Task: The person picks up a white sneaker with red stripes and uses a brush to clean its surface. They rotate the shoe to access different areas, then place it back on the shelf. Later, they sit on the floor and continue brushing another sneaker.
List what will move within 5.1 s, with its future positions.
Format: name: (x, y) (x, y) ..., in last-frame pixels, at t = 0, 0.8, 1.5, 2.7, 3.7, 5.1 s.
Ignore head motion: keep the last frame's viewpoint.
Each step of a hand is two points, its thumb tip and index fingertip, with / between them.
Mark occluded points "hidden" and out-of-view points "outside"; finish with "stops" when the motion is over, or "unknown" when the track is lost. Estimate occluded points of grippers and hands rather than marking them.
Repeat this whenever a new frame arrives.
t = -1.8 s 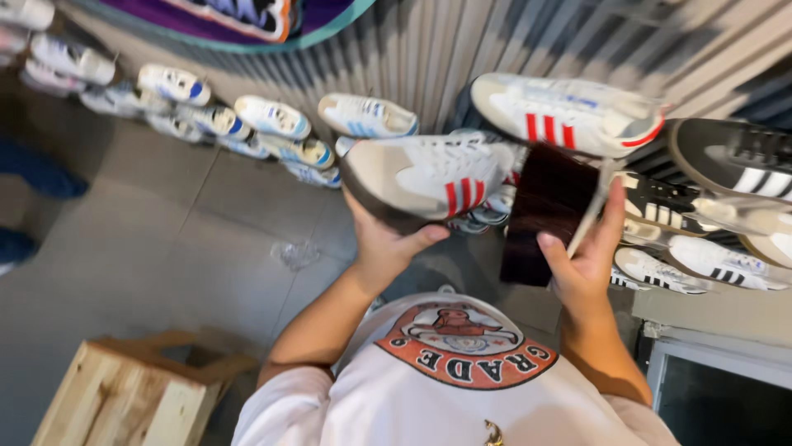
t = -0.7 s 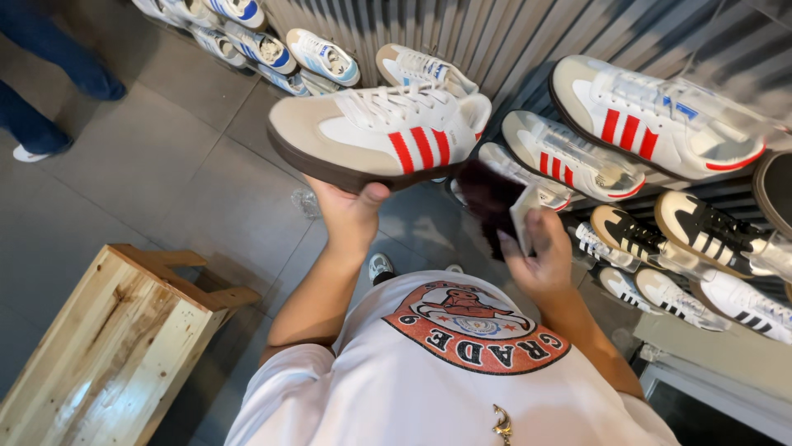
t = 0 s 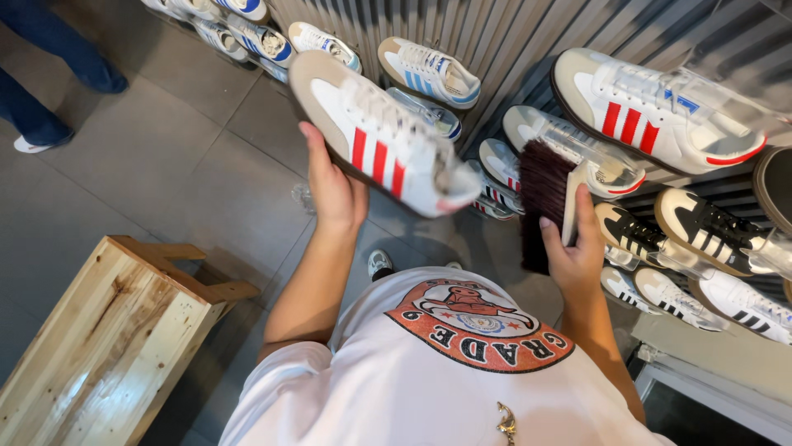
white sneaker with red stripes: (381, 136) (418, 194) (359, 178) (368, 140) (367, 137) (459, 98)
hand brush with dark bristles: (552, 201) (522, 160) (484, 228) (490, 224) (490, 219) (495, 184)
left hand: (307, 131)/(341, 106) (391, 174)/(394, 149) (296, 144)/(367, 128) (305, 136)/(351, 107) (288, 136)/(321, 105) (371, 120)/(446, 148)
right hand: (549, 229)/(588, 194) (531, 194)/(547, 147) (500, 262)/(499, 219) (484, 253)/(518, 222) (496, 250)/(509, 216) (507, 225)/(512, 188)

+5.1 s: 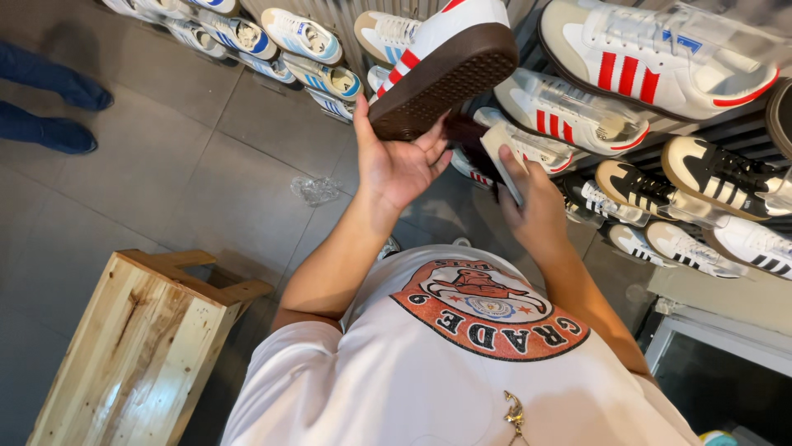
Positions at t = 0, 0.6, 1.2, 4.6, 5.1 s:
white sneaker with red stripes: (439, 68) (427, 95) (420, 138) (434, 205) (440, 202)
hand brush with dark bristles: (489, 155) (473, 183) (505, 168) (722, 82) hidden
left hand: (350, 104)/(433, 123) (390, 100)/(399, 107) (448, 180)/(459, 107) (437, 241)/(421, 183) (442, 240)/(428, 180)
right hand: (506, 196)/(507, 157) (489, 217)/(485, 184) (525, 214)/(526, 196) outside unknown

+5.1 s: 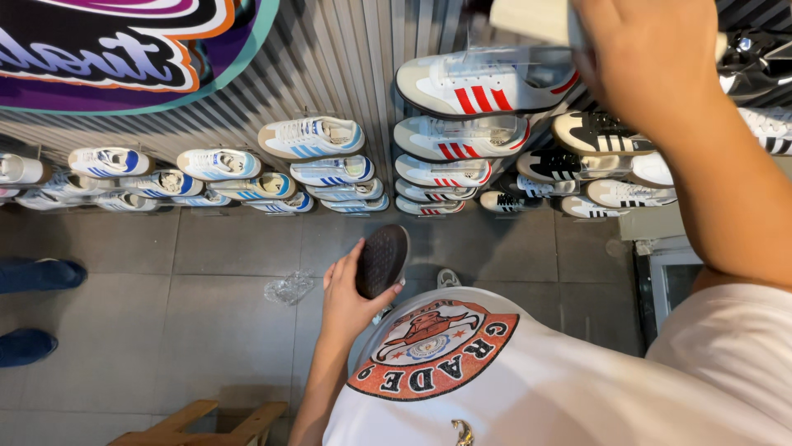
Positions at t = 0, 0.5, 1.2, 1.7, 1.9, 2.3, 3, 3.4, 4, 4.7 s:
white sneaker with red stripes: (382, 263) (391, 253) (375, 220) (485, 186) (455, 177) (529, 105) outside outside (501, 1) hidden
hand brush with dark bristles: hidden hidden (530, 216) (591, 239) (594, 198) (625, 177) (667, 46) (641, 66) (603, 167) (598, 188)
left hand: (399, 295)/(365, 248) (406, 289)/(373, 236) (335, 232)/(338, 199) (456, 219)/(437, 183) (414, 210)/(403, 172) (521, 167)/(466, 112) (487, 15)/outside (455, 9)/outside (414, 7)/outside (421, 63)/(384, 49)

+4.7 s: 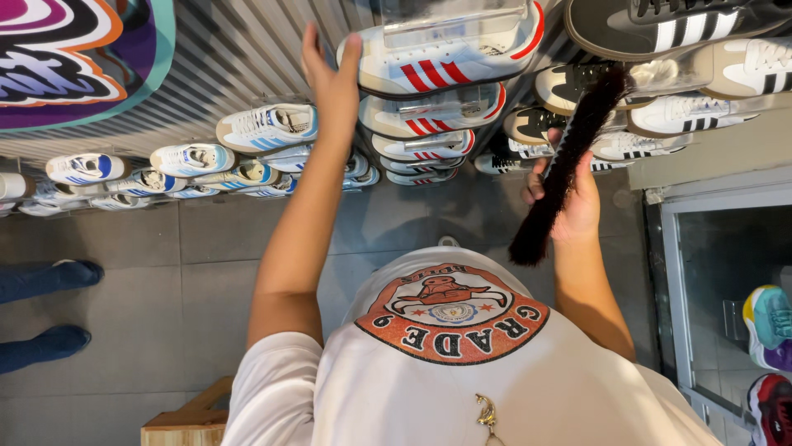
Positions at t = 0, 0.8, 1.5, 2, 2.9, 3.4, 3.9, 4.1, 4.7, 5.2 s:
hand brush with dark bristles: (569, 164) (583, 155) (383, 195) (365, 207) (403, 197) (418, 210) (427, 224) (456, 213) (449, 242) (446, 218)
white sneaker with red stripes: (441, 57) (426, 90) (364, 231) (308, 236) (285, 245) (242, 263) (231, 246) (234, 255) (209, 244) (245, 212)
left hand: (352, 42)/(313, 28) (345, 110)/(351, 105) (336, 212)/(319, 200) (275, 219)/(266, 203) (220, 231)/(233, 198) (173, 262)/(181, 218) (163, 248)/(169, 201) (157, 248)/(164, 200) (127, 246)/(126, 191) (151, 213)/(191, 169)
right hand: (589, 162)/(552, 141) (610, 144)/(563, 136) (429, 215)/(416, 182) (397, 228)/(379, 199) (423, 226)/(422, 169) (451, 236)/(430, 208) (457, 248)/(439, 224) (474, 243)/(465, 206) (474, 273)/(462, 241) (464, 250)/(467, 210)

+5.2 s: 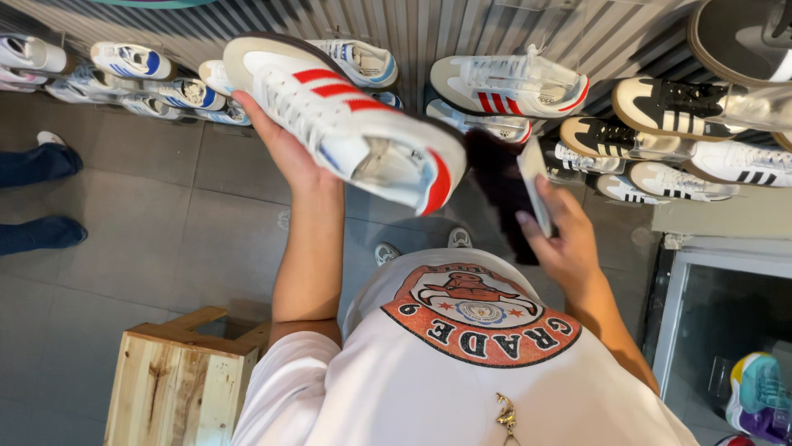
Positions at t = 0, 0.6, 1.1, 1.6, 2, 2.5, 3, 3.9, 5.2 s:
hand brush with dark bristles: (514, 192) (554, 186) (552, 184) (501, 184) (497, 137) (449, 174) (459, 153) (383, 132) (427, 206)
white sneaker with red stripes: (344, 121) (409, 134) (408, 135) (379, 130) (419, 154) (409, 170) (370, 180) (357, 165) (298, 164)
left hand: (245, 98)/(290, 67) (317, 108)/(356, 99) (398, 191)/(335, 132) (423, 185)/(318, 137) (447, 206)/(356, 135) (411, 221)/(377, 137) (349, 234)/(344, 169) (331, 193)/(314, 154) (239, 178)/(273, 139)
right hand: (521, 229)/(540, 188) (557, 217)/(583, 161) (562, 201)/(560, 163) (513, 215)/(537, 168) (501, 180)/(519, 139) (479, 202)/(490, 171) (477, 188)/(495, 134) (414, 177)/(414, 122) (449, 218)/(445, 183)

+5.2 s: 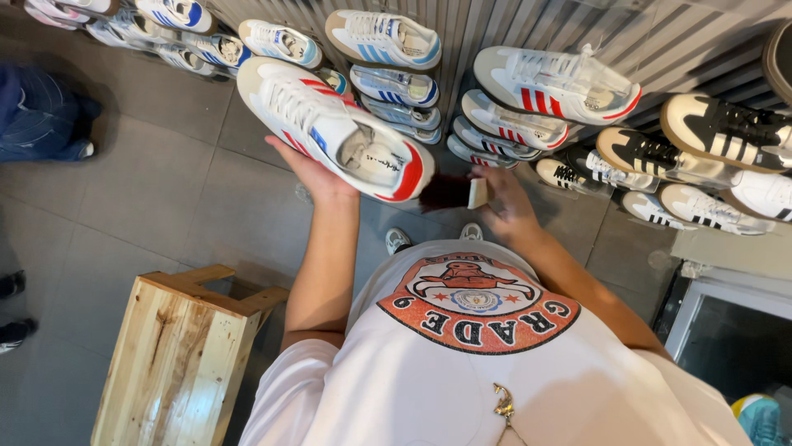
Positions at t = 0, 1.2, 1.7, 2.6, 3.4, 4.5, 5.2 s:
hand brush with dark bristles: (455, 193) (502, 185) (504, 189) (503, 197) (448, 181) (495, 124) (474, 128)
white sneaker with red stripes: (334, 130) (377, 124) (377, 127) (379, 120) (388, 155) (404, 161) (394, 163)
left hand: (274, 136)/(313, 100) (326, 119)/(337, 115) (327, 117)/(340, 115) (332, 120)/(346, 103) (341, 134)/(389, 119) (370, 174)/(410, 159) (354, 170)/(389, 153)
right hand: (476, 209)/(479, 172) (503, 205)/(509, 173) (509, 208)/(518, 172) (512, 221)/(521, 174) (464, 207)/(463, 165) (504, 151)/(525, 106) (490, 171)/(499, 124)

